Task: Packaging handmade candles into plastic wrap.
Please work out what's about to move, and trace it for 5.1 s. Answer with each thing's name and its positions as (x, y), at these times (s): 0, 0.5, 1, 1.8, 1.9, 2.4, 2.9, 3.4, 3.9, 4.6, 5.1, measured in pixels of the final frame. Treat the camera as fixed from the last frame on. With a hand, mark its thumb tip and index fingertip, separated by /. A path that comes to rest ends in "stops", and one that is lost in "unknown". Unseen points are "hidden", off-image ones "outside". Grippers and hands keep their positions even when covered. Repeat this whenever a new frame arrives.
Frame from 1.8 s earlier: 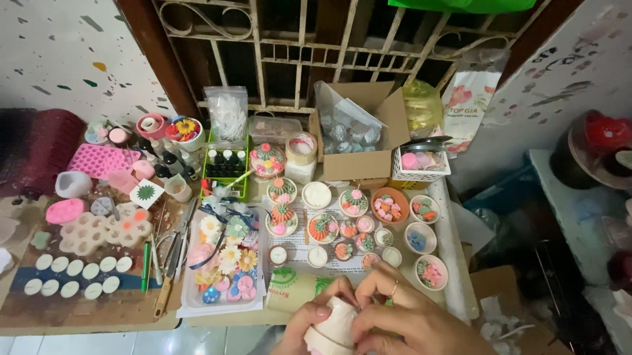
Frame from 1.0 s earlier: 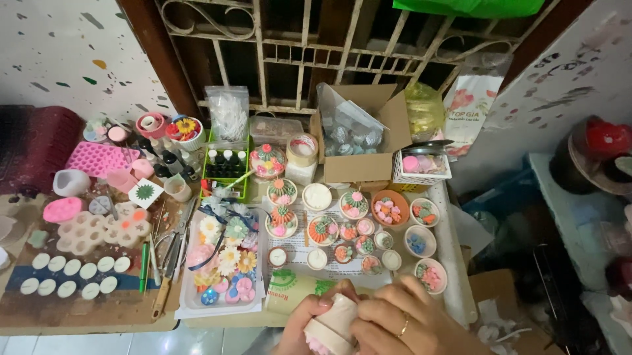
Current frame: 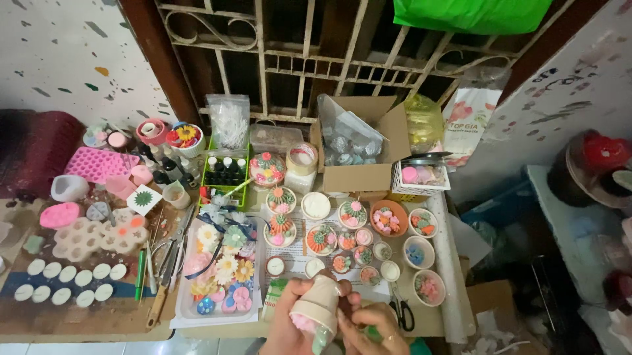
cream pot candle with pink and green succulents: (315, 309) (322, 302) (352, 271) (358, 274) (358, 275) (351, 283) (346, 285) (341, 276) (336, 285) (331, 270) (331, 278)
left hand: (309, 281)/(332, 283) (314, 274)/(336, 274) (320, 263)/(343, 257) (331, 281)/(344, 263) (335, 288)/(346, 262) (338, 310)/(355, 273) (330, 303)/(346, 260) (323, 260)/(344, 258) (317, 254)/(344, 258) (319, 248)/(332, 256) (324, 254)/(339, 257)
right hand: (345, 318)/(342, 317) (352, 332)/(343, 278) (338, 314)/(349, 261) (343, 300)/(367, 250) (345, 304)/(366, 247) (349, 315)/(357, 250) (347, 314)/(353, 255) (338, 304)/(343, 233) (336, 312)/(349, 241) (327, 295)/(337, 226) (328, 302)/(345, 234)

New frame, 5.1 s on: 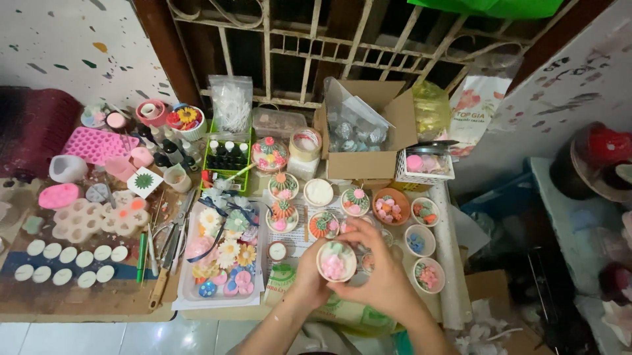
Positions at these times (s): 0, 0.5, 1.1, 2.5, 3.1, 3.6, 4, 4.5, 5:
cream pot candle with pink and green succulents: (336, 262) (361, 262) (306, 248) (293, 245) stops
roll of plastic wrap with green print: (331, 305) (325, 294) (314, 302) (325, 302) (321, 304) (327, 311) (330, 311) (336, 312) (342, 302)
left hand: (329, 239)/(343, 242) (284, 268)/(283, 259) (292, 318)/(286, 286) (284, 315)/(283, 280) (286, 314)/(285, 277) (338, 295)/(337, 292) (340, 290)/(342, 292) (342, 293)/(344, 295) (333, 289)/(335, 290)
right hand: (334, 285)/(353, 218) (351, 269)/(375, 246) (306, 258)/(313, 228) (369, 313)/(374, 298) (345, 294)/(346, 291) (347, 296)/(346, 292) (361, 297)/(361, 296) (383, 306)/(381, 301) (396, 325)/(395, 322)

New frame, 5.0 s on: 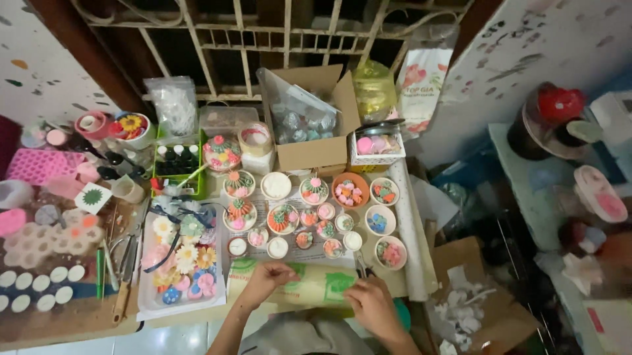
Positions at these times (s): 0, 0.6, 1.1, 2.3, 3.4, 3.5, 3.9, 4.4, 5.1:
terracotta pot candle with orange and green succulents: (304, 241) (304, 241) (304, 241) (304, 241) (337, 278) (343, 272) (330, 271) (319, 270) (319, 281)
roll of plastic wrap with green print: (298, 284) (295, 285) (294, 287) (284, 300) stops
left hand: (291, 273)/(294, 274) (282, 311)/(301, 264) (289, 314)/(295, 263) (327, 317)/(328, 314) (320, 320)/(326, 317) (318, 310)/(324, 307) (326, 273)/(333, 270) (330, 263)/(334, 260) (325, 246)/(325, 244)
right hand: (349, 298)/(347, 295) (347, 304)/(342, 298) (342, 292)/(335, 285) (297, 221)/(303, 204) (319, 282)/(343, 250) (327, 286)/(348, 251) (320, 276)/(322, 249) (323, 284)/(316, 261) (342, 275)/(321, 260)

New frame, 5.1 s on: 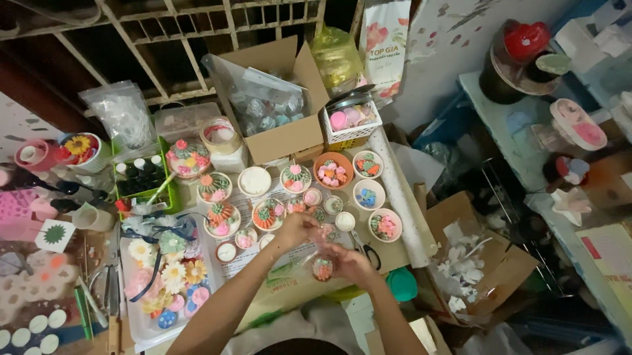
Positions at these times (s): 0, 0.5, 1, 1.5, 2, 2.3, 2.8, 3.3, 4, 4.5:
black-handled scissors: (363, 251) (363, 251) (363, 251) (363, 251) (363, 251) (363, 251) (366, 259) (408, 314) (395, 289) (360, 299)
left hand: (321, 231)/(321, 230) (323, 245)/(323, 245) (321, 250)/(322, 248) (309, 260)/(315, 245) (328, 278)/(331, 253) (328, 280)/(330, 254) (328, 279)/(326, 255) (328, 277)/(334, 251) stops
right hand: (343, 257)/(319, 247) (321, 285)/(326, 242) (317, 279)/(322, 254) (319, 280)/(325, 255) (323, 287)/(331, 250) (323, 285)/(330, 250) (365, 271)/(373, 257) (414, 329)/(426, 304) (404, 303)/(406, 284) (370, 312)/(377, 296)

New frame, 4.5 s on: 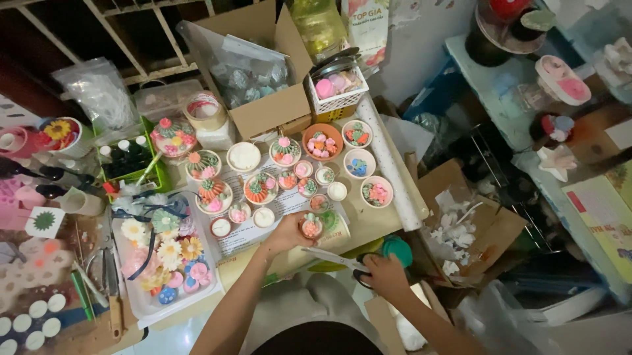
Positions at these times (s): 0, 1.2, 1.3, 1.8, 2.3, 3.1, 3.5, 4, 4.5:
terracotta pot candle with orange and green succulents: (310, 227) (301, 210) (302, 210) (297, 204) (284, 203) (278, 199) (278, 219) (273, 248) (266, 254)
black-handled scissors: (351, 264) (314, 266) (315, 266) (363, 249) hidden hidden hidden (334, 212) (334, 212)
clear plastic wrap sheet: hidden hidden hidden (295, 229) (280, 233) (283, 235) (282, 240) (282, 251) (280, 260)
left hand: (315, 244)/(319, 219) (310, 228)/(304, 212) (310, 227)/(305, 213) (309, 218)/(305, 204) (298, 222)/(292, 199) (296, 226)/(290, 199) (297, 254)/(298, 215) (293, 281)/(294, 233) (287, 290)/(288, 241)
right hand: (362, 277)/(367, 262) (318, 285)/(325, 263) (320, 284)/(326, 266) (361, 262)/(374, 259) (331, 238)/(332, 224) (311, 236)/(319, 237) (310, 237)/(319, 233) (326, 270)/(335, 226) (312, 285)/(330, 267)

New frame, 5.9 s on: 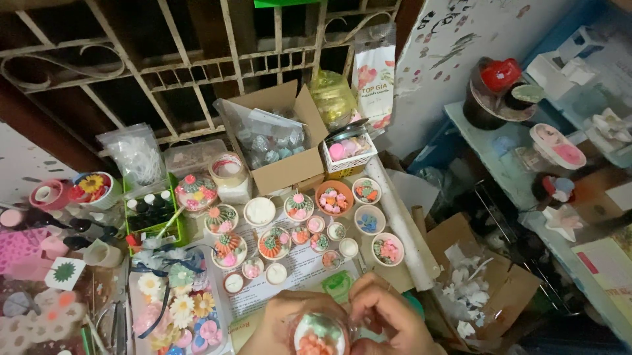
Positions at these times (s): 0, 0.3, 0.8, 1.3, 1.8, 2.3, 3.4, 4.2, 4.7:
terracotta pot candle with orange and green succulents: (320, 337) (311, 337) (319, 343) (311, 345) outside (297, 336) (310, 320) (354, 288) (369, 308)
clear plastic wrap sheet: (329, 327) (320, 329) (328, 335) (324, 335) (313, 354) (310, 331) (317, 319) (338, 287) (347, 301)
left hand: outside/(336, 322) (330, 352)/(336, 331) outside/(336, 327) outside/(326, 324) outside (315, 337)/(324, 331) outside/(336, 306) (349, 308)/(339, 252) (351, 332)/(347, 260)
right hand: (354, 350)/(357, 324) (349, 345)/(361, 337) (355, 321)/(362, 316) (338, 336)/(346, 326) (333, 345)/(329, 311) (344, 341)/(341, 332) (337, 305)/(327, 306) (358, 326)/(368, 248) (354, 334)/(378, 280)

